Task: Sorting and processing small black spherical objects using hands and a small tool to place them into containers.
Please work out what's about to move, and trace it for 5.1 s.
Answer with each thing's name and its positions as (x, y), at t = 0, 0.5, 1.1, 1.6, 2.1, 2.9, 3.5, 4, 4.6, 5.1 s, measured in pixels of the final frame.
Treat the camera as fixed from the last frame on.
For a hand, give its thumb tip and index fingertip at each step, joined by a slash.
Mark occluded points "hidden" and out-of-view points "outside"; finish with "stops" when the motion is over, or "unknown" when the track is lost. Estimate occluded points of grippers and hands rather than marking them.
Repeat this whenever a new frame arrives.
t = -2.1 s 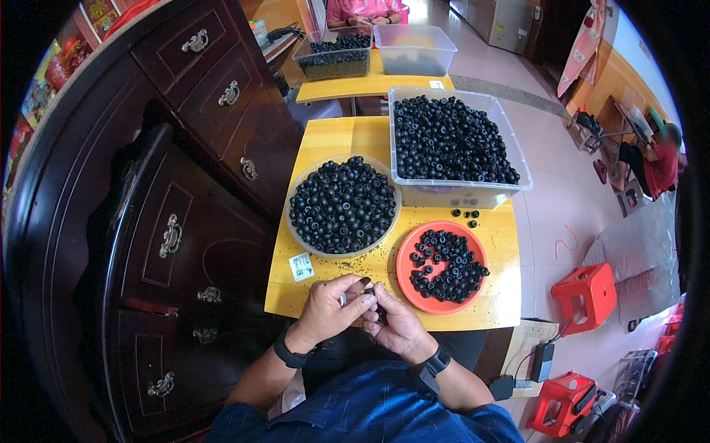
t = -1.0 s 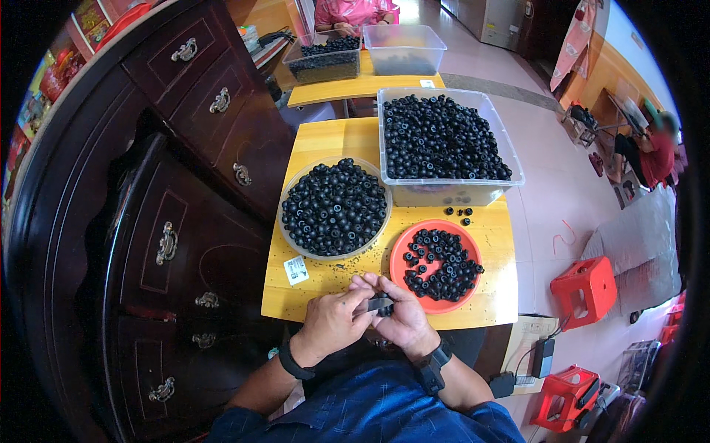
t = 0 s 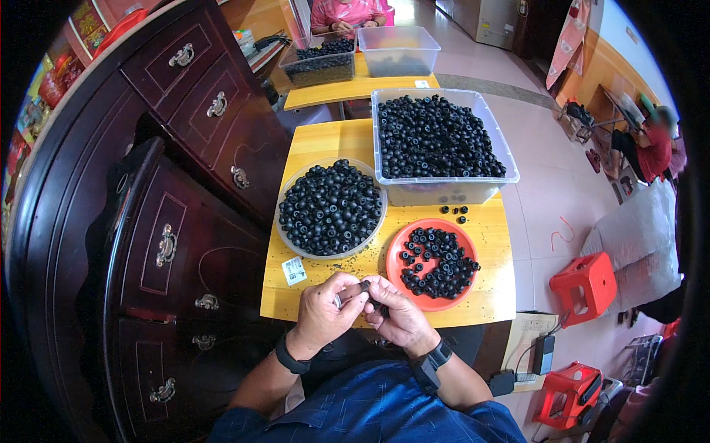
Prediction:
small metal trimming knife: (352, 292) (360, 294) (355, 297) (361, 307) (359, 281) (368, 283) (363, 284) (350, 273) (325, 285) (329, 302)
handful of black plastic beads: (380, 308) (380, 305) (368, 293) (383, 309) (386, 296) (389, 300) (385, 301) (380, 303) (390, 291) (399, 280)
left hand: (362, 293)/(357, 288) (359, 295)/(355, 287) (359, 295)/(365, 278) (366, 294)/(369, 284) (364, 293)/(355, 287) (381, 296)/(359, 290) (377, 295)/(358, 293) (365, 287)/(362, 286) (343, 294)/(340, 297) (351, 302)/(345, 299)
right hand: (376, 283)/(367, 283) (376, 281)/(368, 283) (374, 285)/(368, 281) (378, 283)/(371, 279) (390, 280)/(380, 276) (385, 280)/(378, 281) (384, 284)/(375, 280) (377, 281)/(374, 284) (360, 214)/(366, 215) (402, 252)/(389, 254)

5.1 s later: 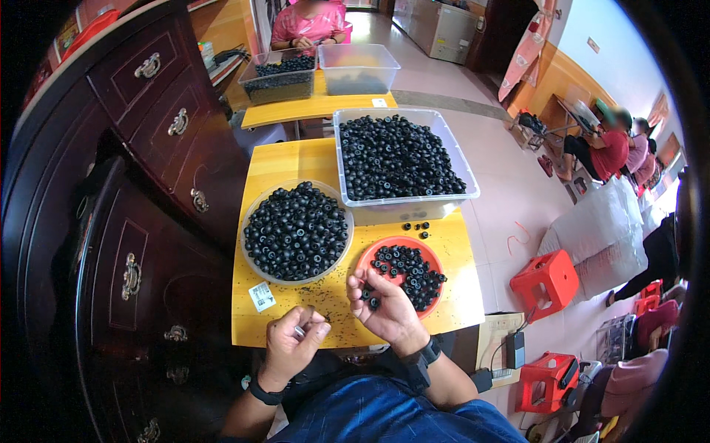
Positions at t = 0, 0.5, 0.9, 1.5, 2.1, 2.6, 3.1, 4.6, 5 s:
small metal trimming knife: (304, 327) (362, 316) (342, 316) (335, 322) (337, 324) (339, 312) (347, 311) (291, 256) (348, 319)
handful of black plastic beads: (371, 299) (369, 305) (368, 309) (362, 309) (355, 308) (357, 312) (353, 315) (358, 323) (354, 332)
left hand: (326, 325)/(320, 323) (366, 324)/(362, 303) (352, 317)/(350, 305) (351, 322)/(351, 306) (353, 317)/(351, 306) (360, 325)/(340, 313) (361, 323)/(339, 318) (300, 266)/(291, 254) (348, 324)/(343, 313)
right hand: (371, 272)/(359, 275) (369, 290)/(352, 289) (369, 290)/(353, 290) (360, 305)/(336, 309) (364, 303)/(353, 304) (366, 305)/(355, 301) (362, 308)/(355, 306) (364, 294)/(342, 294) (353, 298)/(327, 299)

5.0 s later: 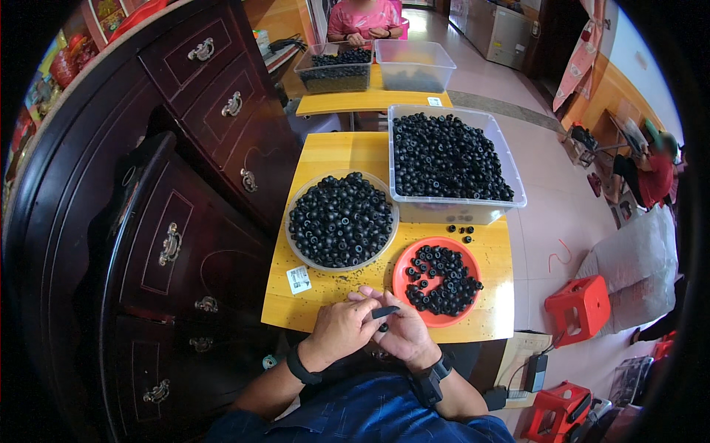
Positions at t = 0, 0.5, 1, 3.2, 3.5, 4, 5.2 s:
small metal trimming knife: (379, 312) (375, 306) (361, 300) (366, 301) (364, 296) (373, 289) (381, 303)
handful of black plastic beads: (383, 327) (386, 325) (388, 329) (390, 325) (391, 322) (394, 321) (392, 316)
left hand: (379, 318)/(376, 305) (380, 313)/(371, 305) (377, 304)/(366, 298) (383, 307)/(370, 307) (378, 306)/(370, 305) (384, 303)/(372, 301) (388, 315)/(386, 294)
right hand: (389, 292)/(363, 290) (390, 295)/(372, 292) (383, 301)/(374, 298) (392, 297)/(386, 302) (391, 293)/(386, 299) (392, 291)/(385, 295) (401, 285)/(383, 285)

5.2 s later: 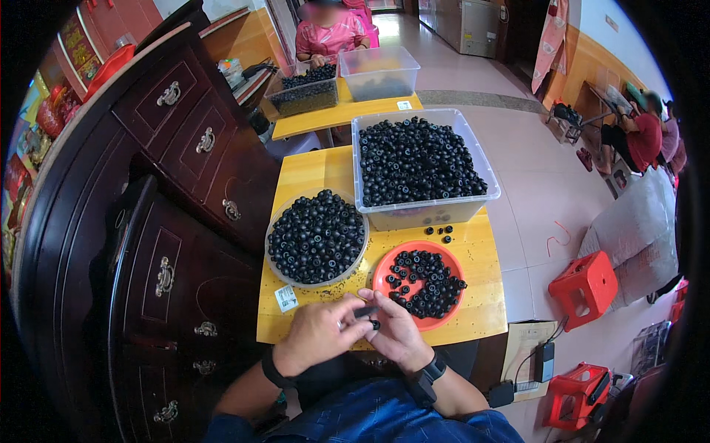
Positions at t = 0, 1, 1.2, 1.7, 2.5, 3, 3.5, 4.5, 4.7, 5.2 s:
small metal trimming knife: (358, 313) (343, 331) (340, 329) (319, 309) (353, 318) (354, 322) (350, 315) (295, 194) (301, 259) (389, 312)
handful of black plastic beads: (375, 324) (358, 325) (355, 325) (361, 323) (359, 323) (359, 326) (359, 318) hidden hidden hidden
left hand: (367, 324)/(362, 304) (356, 332)/(356, 312) (356, 329)/(358, 315) (339, 318)/(338, 307) (365, 331)/(343, 322) (365, 333)/(341, 330) (357, 323)/(357, 306) (304, 205)/(292, 208) (322, 267)/(317, 259) (393, 324)/(387, 307)
right hand: (380, 294)/(363, 296) (364, 317)/(349, 315) (362, 320)/(346, 319) (371, 313)/(358, 317) (365, 312)/(362, 316) (367, 313)/(363, 316) (369, 305)/(359, 306) (429, 295)/(448, 268) (421, 300)/(444, 271) (408, 299)/(427, 270)

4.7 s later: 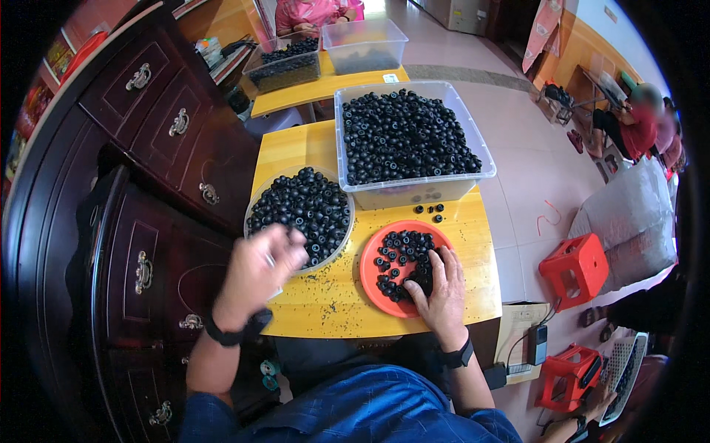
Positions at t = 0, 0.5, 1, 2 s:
small metal trimming knife: (280, 246) (377, 297) stops
left hand: (304, 253)/(298, 244) (382, 309)/(375, 291) stops
right hand: (411, 283)/(435, 252) (397, 282)/(417, 251) (402, 280)/(417, 255) (405, 273)/(416, 260)

